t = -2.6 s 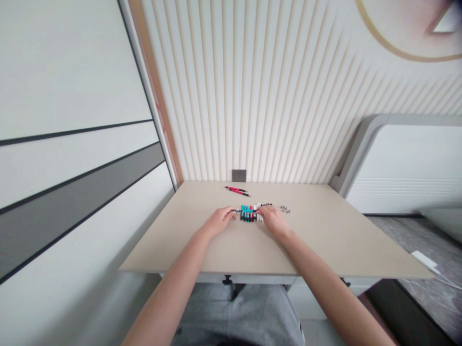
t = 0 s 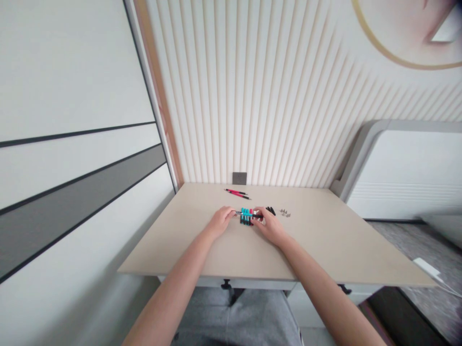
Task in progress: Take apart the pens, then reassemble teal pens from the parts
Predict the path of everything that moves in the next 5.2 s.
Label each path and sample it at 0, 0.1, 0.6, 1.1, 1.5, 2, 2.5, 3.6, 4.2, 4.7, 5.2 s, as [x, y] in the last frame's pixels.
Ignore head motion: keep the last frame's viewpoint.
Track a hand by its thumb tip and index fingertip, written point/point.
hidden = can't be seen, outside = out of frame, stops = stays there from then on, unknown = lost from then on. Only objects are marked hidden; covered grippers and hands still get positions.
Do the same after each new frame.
teal pen barrel: [243, 214] [243, 213] [243, 213] [243, 215] [240, 210] [237, 204] [246, 220] [221, 200] [222, 211] [224, 213] [224, 215]
black pen grip: [258, 216] [258, 216] [258, 216] [258, 218] [261, 216] [256, 232] stops
white ink refill: hidden hidden hidden hidden [249, 213] [243, 234] [244, 228] stops
left hand: [235, 212]/[238, 215] [235, 212]/[238, 215] [235, 212]/[238, 217] [235, 212]/[235, 219] [232, 209]/[234, 216] [229, 207]/[231, 208] [239, 218]/[239, 221] [217, 200]/[217, 198] [217, 201]/[220, 200] [220, 202]/[224, 202] [221, 203]/[224, 202]
right hand: [255, 219]/[253, 212] [255, 218]/[253, 216] [255, 217]/[252, 215] [256, 217]/[252, 217] [257, 216]/[255, 217] [251, 234]/[251, 237] [251, 224]/[249, 219] [251, 224]/[249, 222] [248, 217]/[246, 218] [237, 214]/[237, 213] [241, 215]/[240, 211]

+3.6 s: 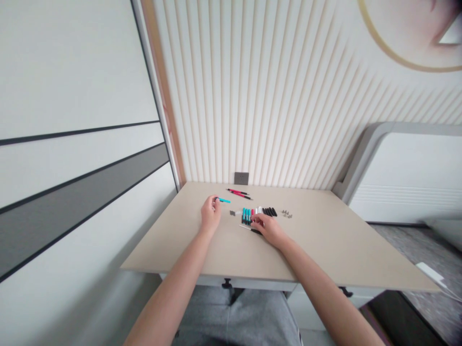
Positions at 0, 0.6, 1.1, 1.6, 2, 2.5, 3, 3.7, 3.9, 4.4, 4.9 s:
teal pen barrel: [223, 200] [223, 211] [225, 213] [225, 214] [226, 214] [226, 215] [226, 215] [226, 216] [226, 216] [226, 216] [231, 211]
left hand: [219, 200]/[219, 198] [219, 201]/[222, 199] [222, 202]/[225, 202] [222, 202]/[226, 202] [223, 202]/[226, 202] [223, 202]/[226, 202] [223, 203]/[227, 203] [223, 203]/[227, 203] [224, 203]/[227, 203] [223, 203]/[227, 203] [230, 205]/[231, 202]
right hand: [253, 224]/[251, 222] [250, 218]/[247, 218] [239, 214]/[239, 213] [243, 215]/[241, 211] [239, 215]/[242, 214] [242, 214]/[243, 213] [241, 213]/[242, 212] [241, 211]/[244, 211] [240, 210]/[239, 210] [242, 213]/[241, 216] [234, 217]/[232, 209]

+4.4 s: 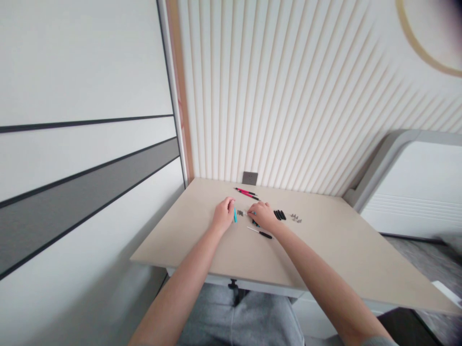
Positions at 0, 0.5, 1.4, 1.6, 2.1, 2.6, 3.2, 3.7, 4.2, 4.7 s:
teal pen barrel: [235, 214] [242, 210] [271, 204] [272, 209] [261, 214] [262, 219] [263, 214] stops
black pen grip: [266, 235] [266, 235] [266, 235] [266, 235] [266, 235] [266, 235] [266, 235] [267, 230] [266, 225] [269, 223]
white ink refill: [253, 229] [253, 229] [253, 229] [253, 229] [253, 229] [253, 229] [253, 229] [254, 227] [255, 223] [254, 218]
left hand: [233, 202]/[236, 201] [240, 203]/[241, 201] [257, 234]/[265, 227] [257, 233]/[264, 226] [257, 232]/[263, 224] [257, 232]/[263, 224] [240, 210]/[243, 205] [237, 213]/[238, 210] [254, 224]/[255, 226] [249, 215]/[250, 216]
right hand: [250, 213]/[249, 215] [244, 217]/[241, 208] [271, 210]/[268, 205] [269, 211]/[269, 211] [264, 213]/[258, 212] [264, 218]/[259, 219] [259, 223]/[261, 227] [263, 232]/[261, 233] [263, 226]/[259, 226] [262, 222]/[261, 226]

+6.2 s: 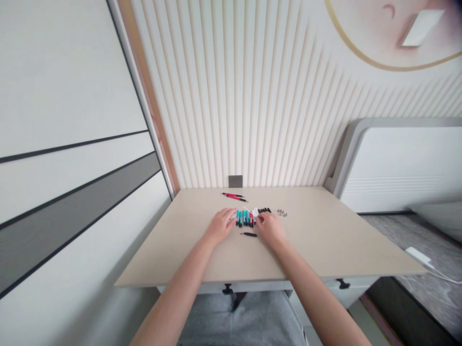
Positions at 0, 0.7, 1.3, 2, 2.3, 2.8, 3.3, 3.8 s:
black pen grip: [250, 235] [250, 235] [250, 235] [253, 223] [248, 231] [246, 229] [247, 226] [251, 227]
white ink refill: [246, 218] [261, 220] [259, 216] stops
left hand: [236, 219]/[240, 210] [246, 234]/[248, 234] [246, 233]/[248, 234] [238, 218]/[240, 218] [237, 218]/[238, 218] [242, 225]/[243, 226] [223, 212]/[223, 214] [222, 216]/[220, 220]
right hand: [258, 217]/[258, 222] [265, 220]/[265, 223] [262, 217]/[262, 221] [248, 225]/[245, 223] [244, 234]/[242, 232] [246, 227]/[243, 229] [247, 228]/[245, 229] [248, 230]/[244, 229]

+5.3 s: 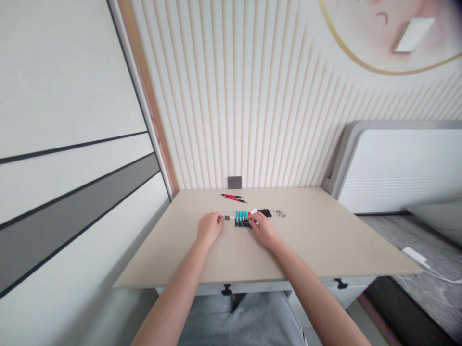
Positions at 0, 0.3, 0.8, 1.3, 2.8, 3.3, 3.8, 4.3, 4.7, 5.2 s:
black pen grip: [253, 221] [257, 217] [272, 205] [272, 213] stops
red pen with black grip: [235, 199] [235, 199] [235, 199] [235, 199] [235, 199] [235, 199] [234, 199] [229, 198] [240, 215] [241, 216]
left hand: [221, 218]/[222, 220] [222, 219]/[222, 220] [221, 219]/[221, 220] [220, 219]/[221, 221] [221, 219]/[221, 221] [221, 219]/[222, 221] [220, 217]/[219, 215] [218, 212]/[213, 200] [234, 219]/[233, 218] [234, 219]/[235, 217]
right hand: [251, 221]/[246, 221] [254, 217]/[249, 216] [274, 206]/[273, 204] [272, 213]/[271, 214] [277, 215]/[272, 213] [253, 207]/[248, 205] [244, 201]/[242, 202] [242, 199]/[239, 201] [252, 214]/[248, 216] [256, 213]/[259, 224]

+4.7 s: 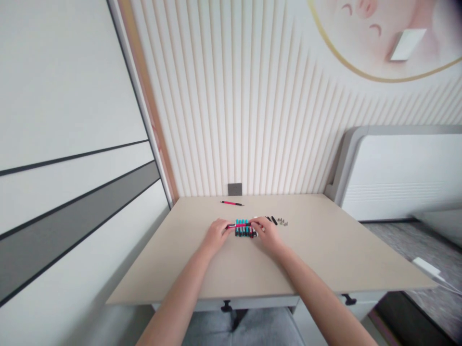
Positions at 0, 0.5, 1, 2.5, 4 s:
right hand: [253, 223]/[249, 225] [257, 222]/[261, 233] [257, 223]/[256, 225] [250, 229]/[251, 239] [252, 228]/[249, 227]

